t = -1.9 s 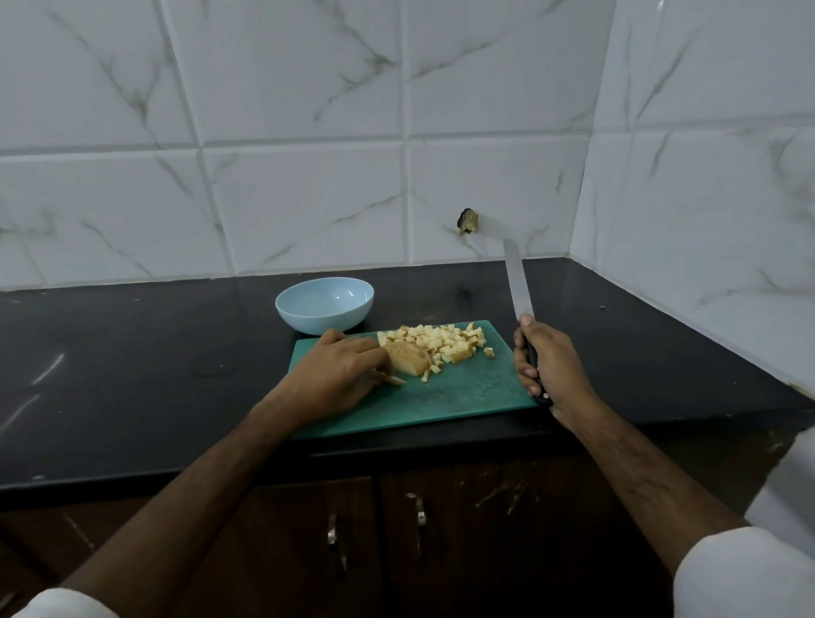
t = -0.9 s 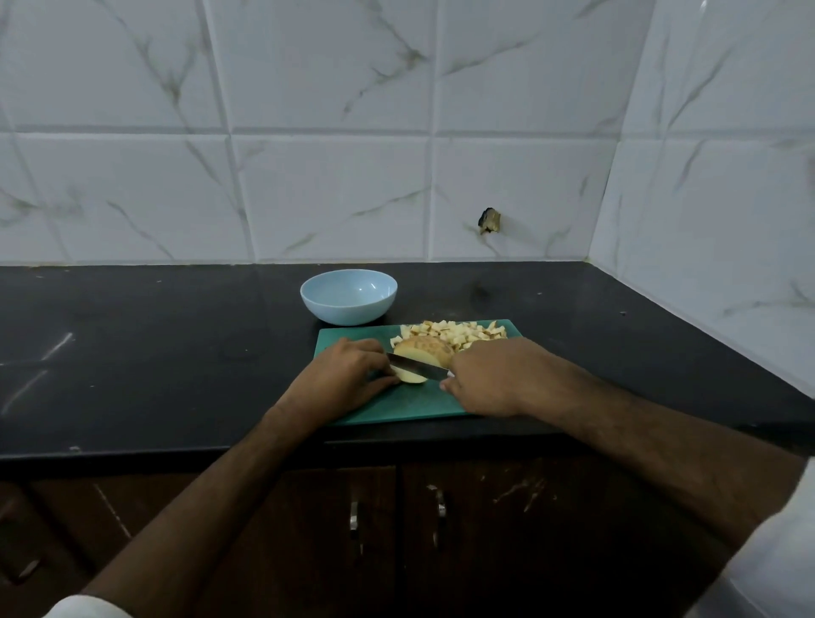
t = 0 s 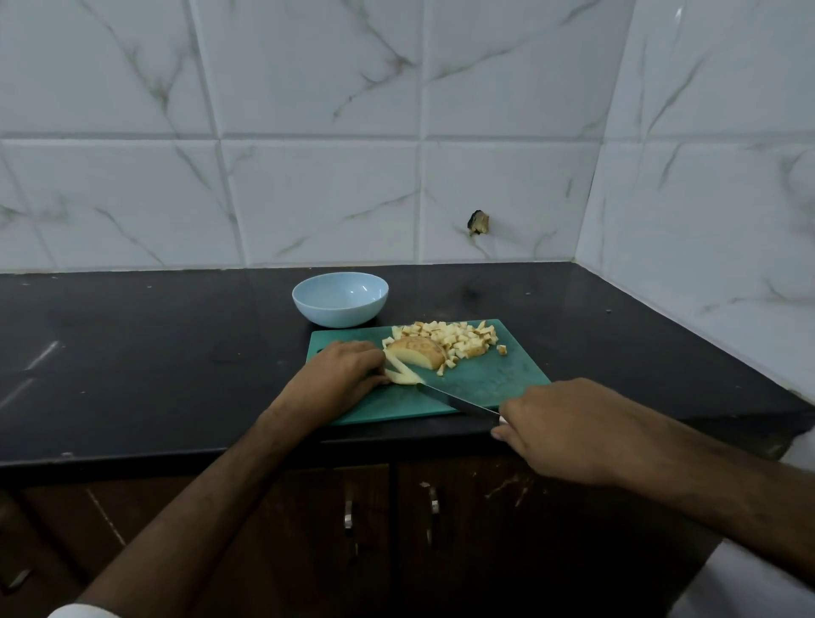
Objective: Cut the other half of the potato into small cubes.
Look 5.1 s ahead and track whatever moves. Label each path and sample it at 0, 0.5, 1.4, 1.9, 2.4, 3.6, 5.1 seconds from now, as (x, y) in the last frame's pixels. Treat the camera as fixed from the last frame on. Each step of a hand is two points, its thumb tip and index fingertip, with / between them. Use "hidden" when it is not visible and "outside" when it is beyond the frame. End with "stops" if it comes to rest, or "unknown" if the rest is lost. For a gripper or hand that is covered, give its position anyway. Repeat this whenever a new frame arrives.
kitchen knife with black handle: (474, 409) (458, 397) (437, 395) (436, 394) (440, 379) (435, 389) (419, 391)
potato slice: (396, 376) (382, 374) (379, 376) (381, 373) (381, 373) (379, 376) (372, 378)
left hand: (389, 380)/(382, 377) (375, 381)/(380, 370) (374, 388)/(377, 374) (375, 379)/(376, 371) (373, 381)/(377, 368) (377, 385)/(378, 372) (371, 384)/(361, 370)
right hand: (485, 424)/(519, 436) (463, 403)/(489, 420) (452, 413)/(463, 411) (463, 412)/(463, 401) (446, 391)/(474, 412) (438, 396)/(461, 411) (422, 408)/(448, 426)

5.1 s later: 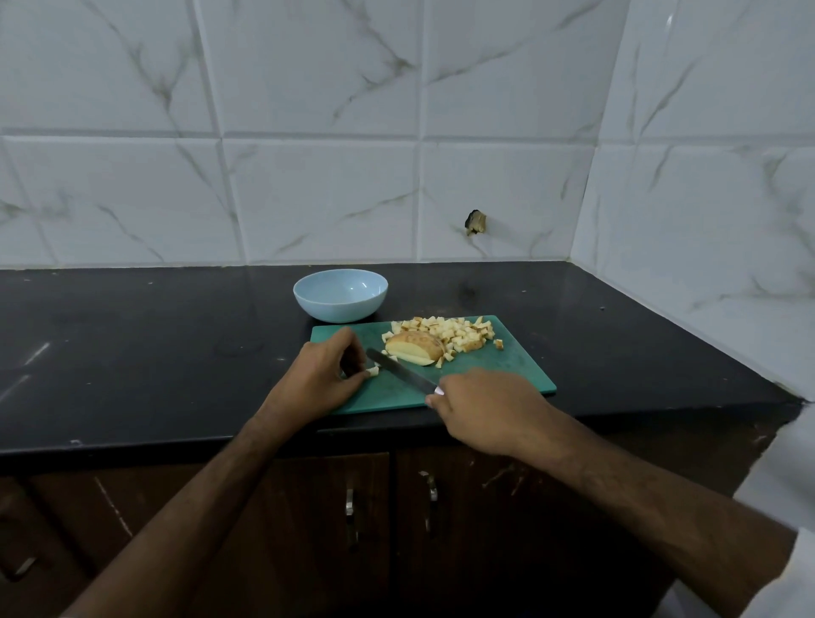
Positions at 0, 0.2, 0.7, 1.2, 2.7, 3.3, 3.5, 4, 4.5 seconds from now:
kitchen knife with black handle: (419, 381) (414, 400) (413, 398) (462, 358) (478, 304) (478, 303) (471, 307) (451, 362) (451, 376)
potato slice: (373, 370) (374, 368) (375, 367) (381, 363) (375, 336) stops
potato strip: (415, 359) (415, 359) (415, 359) (415, 359) (415, 359) (409, 360) (398, 364) (391, 369) (390, 368)
left hand: (372, 376)/(362, 362) (371, 376)/(361, 361) (368, 379)/(364, 361) (372, 367)/(370, 354) (386, 339)/(390, 329) (393, 365)/(394, 361) (387, 373)/(389, 367) (373, 379)/(391, 368) (375, 379)/(391, 368)
right hand: (422, 397)/(447, 415) (417, 414)/(442, 432) (412, 409)/(437, 426) (471, 365)/(493, 389) (479, 318)/(486, 345) (479, 318)/(486, 345) (472, 322)/(480, 349) (459, 369)/(484, 391) (457, 382)/(479, 394)

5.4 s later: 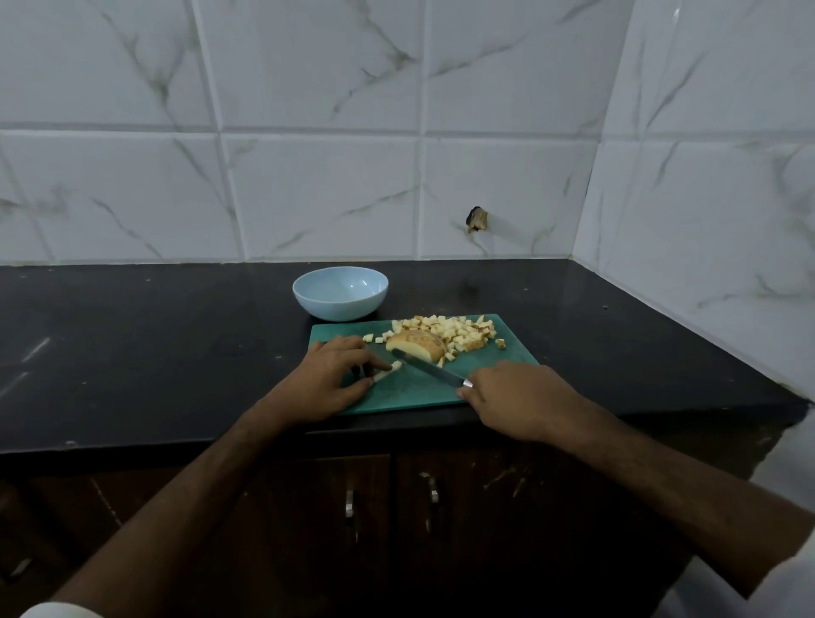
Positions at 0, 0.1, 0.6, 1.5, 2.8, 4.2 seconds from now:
kitchen knife with black handle: (447, 377) (446, 366) (442, 380) (430, 393) (468, 298) (469, 302)
left hand: (374, 380)/(389, 370) (375, 380)/(386, 373) (375, 379)/(378, 377) (376, 381)/(369, 381) (413, 366)/(424, 361) (403, 350)/(399, 341)
right hand: (454, 381)/(476, 398) (454, 376)/(478, 395) (448, 392)/(474, 411) (435, 405)/(463, 425) (470, 311)/(485, 338) (471, 316)/(482, 344)

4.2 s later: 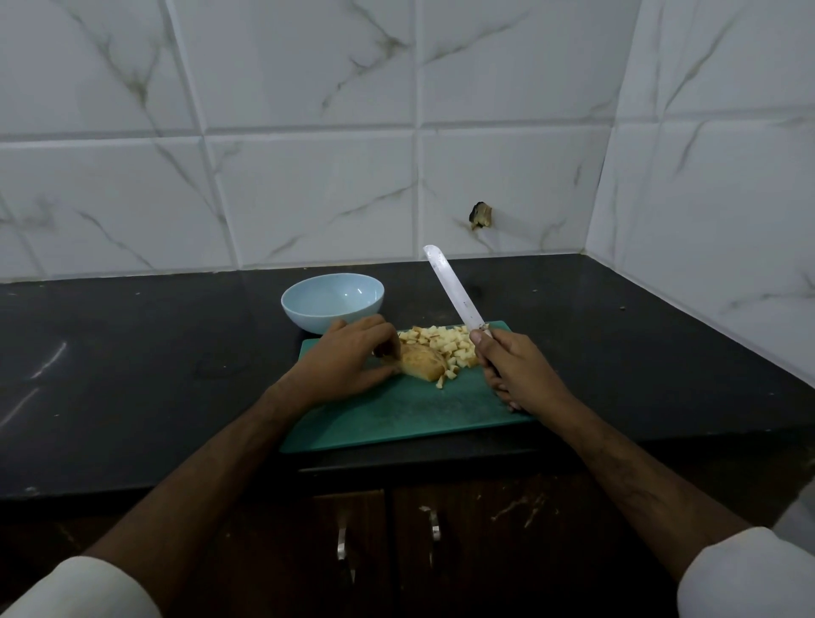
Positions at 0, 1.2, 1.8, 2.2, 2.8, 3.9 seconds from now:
kitchen knife with black handle: (469, 315) (470, 313) (470, 312) (472, 313) (455, 342) (409, 381)
potato slice: (415, 367) (409, 368) (411, 367) (405, 367) (377, 397) (396, 392)
left hand: (398, 369)/(394, 359) (406, 375)/(406, 357) (410, 376)/(405, 360) (388, 370)/(390, 358) (367, 407)/(376, 387) (385, 398)/(375, 389)
right hand: (472, 331)/(485, 362) (473, 331)/(486, 361) (473, 331)/(485, 362) (474, 330)/(487, 361) (465, 351)/(489, 384) (428, 383)/(466, 402)

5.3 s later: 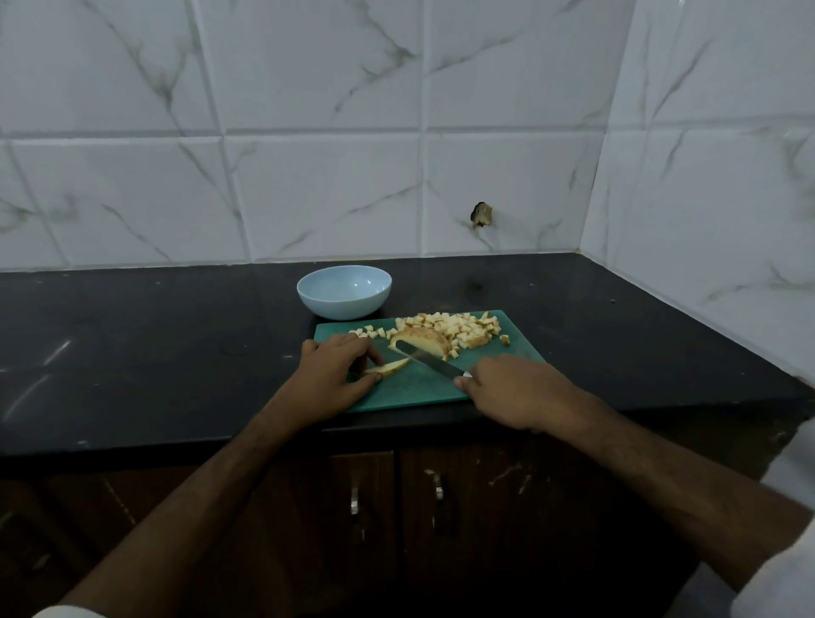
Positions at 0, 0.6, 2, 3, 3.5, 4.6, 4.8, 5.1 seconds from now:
kitchen knife with black handle: (444, 368) (435, 365) (414, 378) (402, 388) (400, 391) (421, 399) (464, 338) (461, 305)
left hand: (380, 373)/(380, 364) (377, 372)/(378, 362) (370, 370)/(358, 373) (369, 371)/(359, 374) (371, 373)/(358, 377) (367, 372)/(359, 372) (365, 366)/(368, 360) (401, 369)/(409, 358)
right hand: (451, 374)/(476, 399) (439, 376)/(462, 399) (418, 388)/(440, 410) (405, 404)/(427, 423) (403, 410)/(418, 423) (428, 411)/(457, 434) (476, 346)/(501, 376) (470, 316)/(483, 348)

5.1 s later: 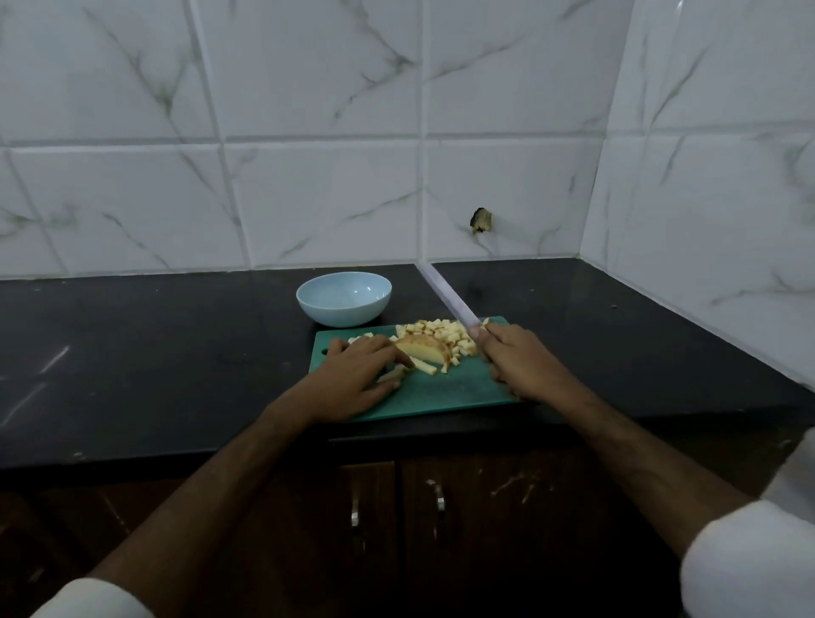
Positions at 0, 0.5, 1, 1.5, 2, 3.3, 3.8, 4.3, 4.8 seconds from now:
kitchen knife with black handle: (462, 312) (464, 301) (465, 299) (454, 308) (454, 378) (439, 370) (436, 377) (428, 392) (426, 395)
potato slice: (393, 371) (368, 354) hidden hidden hidden hidden hidden hidden hidden
potato strip: (419, 364) (419, 364) (414, 361) (400, 370) (395, 373) stops
left hand: (402, 377)/(410, 366) (385, 355)/(383, 349) (398, 359)/(401, 350) (379, 379)/(387, 372) (378, 384)/(390, 373) (375, 386)/(387, 376) (376, 385)/(381, 380) (377, 385)/(381, 382) (377, 385)/(375, 384)
right hand: (471, 324)/(484, 355) (468, 316)/(474, 347) (468, 316)/(474, 347) (459, 321)/(467, 350) (458, 388)/(481, 412) (445, 381)/(467, 406) (439, 392)/(463, 417) (433, 403)/(456, 427) (431, 409)/(454, 432)

